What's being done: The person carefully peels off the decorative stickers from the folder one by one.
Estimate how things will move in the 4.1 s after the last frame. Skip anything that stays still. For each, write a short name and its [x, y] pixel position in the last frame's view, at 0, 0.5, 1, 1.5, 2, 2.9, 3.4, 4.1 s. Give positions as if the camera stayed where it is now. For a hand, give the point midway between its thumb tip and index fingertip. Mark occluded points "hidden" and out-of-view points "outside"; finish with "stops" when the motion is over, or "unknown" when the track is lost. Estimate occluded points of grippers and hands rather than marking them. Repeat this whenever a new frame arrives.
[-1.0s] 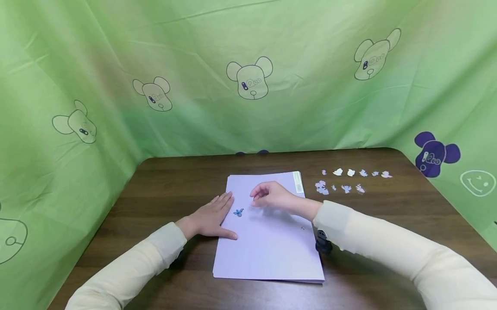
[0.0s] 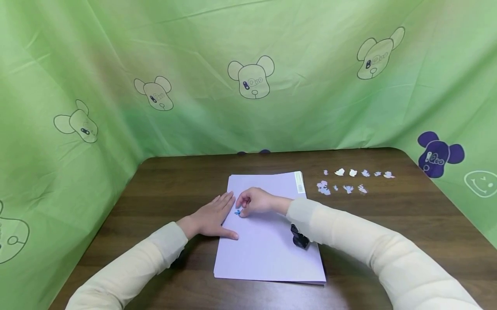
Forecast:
small blue cartoon sticker: [238, 211] [238, 211] [238, 212] [238, 213] [243, 209] [278, 190] [300, 186] [338, 177]
right hand: [252, 212] [252, 214] [253, 215] [253, 213] [259, 207] [291, 191] [314, 185] [354, 179]

